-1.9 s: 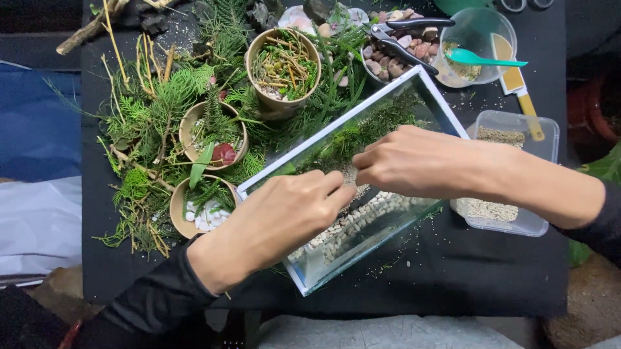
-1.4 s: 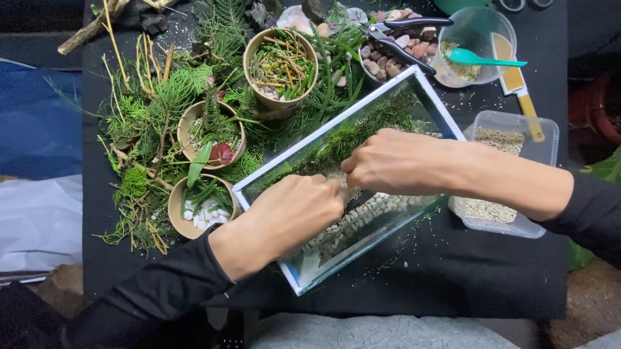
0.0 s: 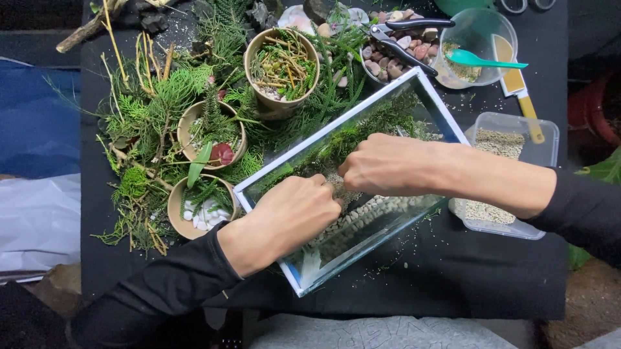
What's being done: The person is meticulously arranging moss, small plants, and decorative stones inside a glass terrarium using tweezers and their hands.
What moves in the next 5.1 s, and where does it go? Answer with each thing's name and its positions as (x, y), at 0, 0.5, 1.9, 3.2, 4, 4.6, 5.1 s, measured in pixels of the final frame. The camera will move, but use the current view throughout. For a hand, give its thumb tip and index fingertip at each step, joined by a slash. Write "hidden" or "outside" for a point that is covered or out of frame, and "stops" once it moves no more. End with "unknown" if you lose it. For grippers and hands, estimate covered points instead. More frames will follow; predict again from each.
curved metal tweezers: hidden hidden (269, 66) (374, 98) (395, 150) (382, 145) hidden
thin green-brown stem: hidden hidden hidden (340, 116) (355, 138) (353, 139) hidden
left hand: (316, 205)/(316, 213) (316, 202)/(318, 208) (301, 164)/(271, 166) (340, 130)/(333, 124) (337, 135)/(326, 142) (338, 133)/(323, 147) (351, 154)/(336, 149)
right hand: (361, 178)/(364, 187) (370, 176)/(372, 185) (290, 58)/(301, 60) (343, 125)/(346, 124) (399, 164)/(382, 131) (401, 158)/(379, 135) (400, 169)/(385, 161)

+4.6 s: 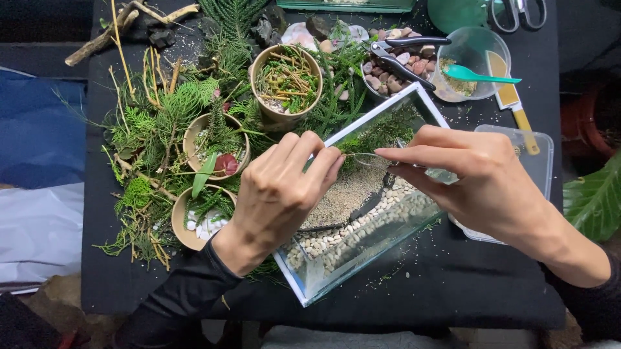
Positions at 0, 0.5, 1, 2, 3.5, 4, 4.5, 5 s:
left hand: (338, 148)/(323, 161) (351, 168)/(336, 163) (324, 203)/(328, 206) (320, 208)/(327, 213) (322, 215)/(326, 217) (323, 216)/(327, 218) (320, 216)/(324, 219) (318, 215)/(322, 222)
right hand: (398, 172)/(377, 150) (398, 182)/(383, 174) (374, 180)/(389, 192) (371, 191)/(384, 195) (371, 190)/(378, 198) (372, 187)/(375, 197) (369, 181)/(365, 194) (369, 180)/(362, 192)

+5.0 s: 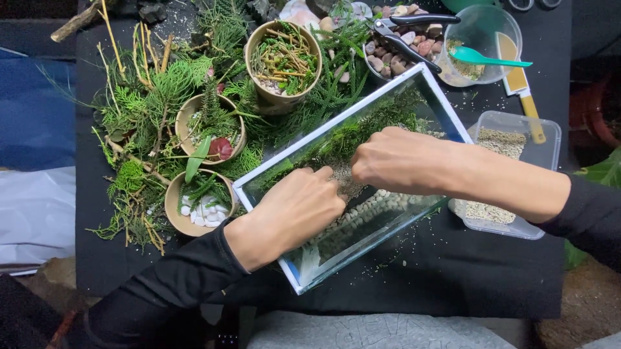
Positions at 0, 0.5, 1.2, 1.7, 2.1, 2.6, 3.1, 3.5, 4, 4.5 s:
curved metal tweezers: hidden hidden (374, 53) (274, 61) (268, 48) (260, 43) (270, 26) (272, 27) (277, 14) (292, 4)
left hand: (319, 201)/(322, 208) (323, 199)/(326, 204) (355, 187)/(332, 180) (356, 189)/(336, 179) (357, 187)/(340, 175) stops
right hand: (372, 166)/(364, 178) (371, 165)/(363, 178) (380, 78)/(368, 53) (290, 68)/(304, 64) (292, 52)/(268, 39) (281, 64)/(271, 42) (273, 41)/(270, 32) (272, 49)/(274, 41) (265, 36)/(269, 39) (273, 32)/(290, 34)

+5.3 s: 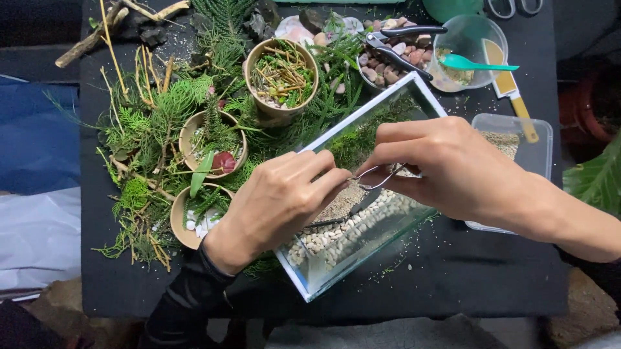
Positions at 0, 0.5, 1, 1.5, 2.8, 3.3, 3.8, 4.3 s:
curved metal tweezers: (383, 174) (405, 156) (405, 174) (403, 170) (269, 79) stops
black-handled cutting pliers: (389, 46) (389, 46) (389, 46) (389, 46) (390, 45) (391, 37) (358, 74) (312, 96)
short tan twig: (353, 178) (357, 168) (356, 174) (358, 169) (350, 149) (329, 135) (286, 107) (257, 95)
left hand: (343, 181)/(339, 174) (341, 180)/(331, 180) (350, 191)/(345, 172) (339, 180)/(348, 168) (329, 163)/(341, 144) (319, 148)/(320, 134) (278, 125)/(276, 109) (253, 111)/(247, 99)
right hand: (366, 180)/(367, 176) (382, 175)/(366, 158) (371, 180)/(362, 173) (372, 183)/(361, 167) (387, 79)/(390, 20) (390, 55)/(389, 18) (357, 63)/(361, 95) (301, 116)/(297, 87)

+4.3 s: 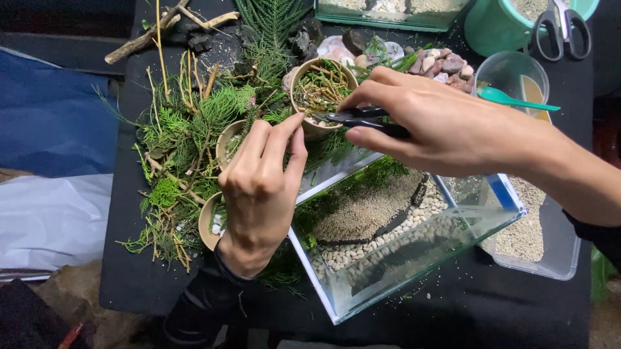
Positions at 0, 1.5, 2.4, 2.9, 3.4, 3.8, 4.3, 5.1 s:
curved metal tweezers: (321, 104) (321, 104) (321, 104) (321, 104) (321, 104) (321, 104) (321, 104) (410, 155)
black-handled cutting pliers: (357, 119) (354, 117) (355, 90) (444, 37) (425, 68) (425, 71) (427, 75) (427, 75)
short tan twig: (308, 114) (304, 117) hidden hidden hidden hidden (340, 142) (351, 149)
left hand: (300, 129)/(298, 118) (301, 130)/(298, 122) (295, 139)/(289, 134) (301, 135)/(297, 126) (327, 142)/(321, 139) (330, 143)/(326, 136) (332, 147)/(331, 135) (341, 152)/(340, 144)
right hand: (350, 140)/(344, 109) (339, 136)/(334, 114) (313, 115)/(322, 123) (422, 56)/(421, 46) (414, 78)/(419, 53) (412, 88)/(418, 54) (345, 101)/(347, 80) (411, 167)/(389, 141)

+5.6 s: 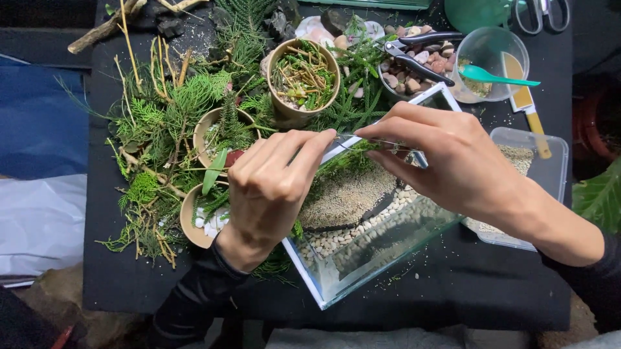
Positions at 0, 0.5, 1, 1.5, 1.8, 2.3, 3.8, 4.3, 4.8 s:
left hand: (329, 140)/(328, 129) (341, 146)/(332, 125) (372, 187)/(363, 172) (345, 202)/(346, 208) (344, 202)/(346, 205) (344, 203)/(349, 203) (343, 210)/(343, 214) stops
right hand: (370, 154)/(358, 134) (387, 147)/(370, 132) (414, 184)/(403, 187) (393, 188)/(404, 198) (393, 187)/(402, 197) (392, 188)/(399, 196) (386, 194)/(395, 202) stops

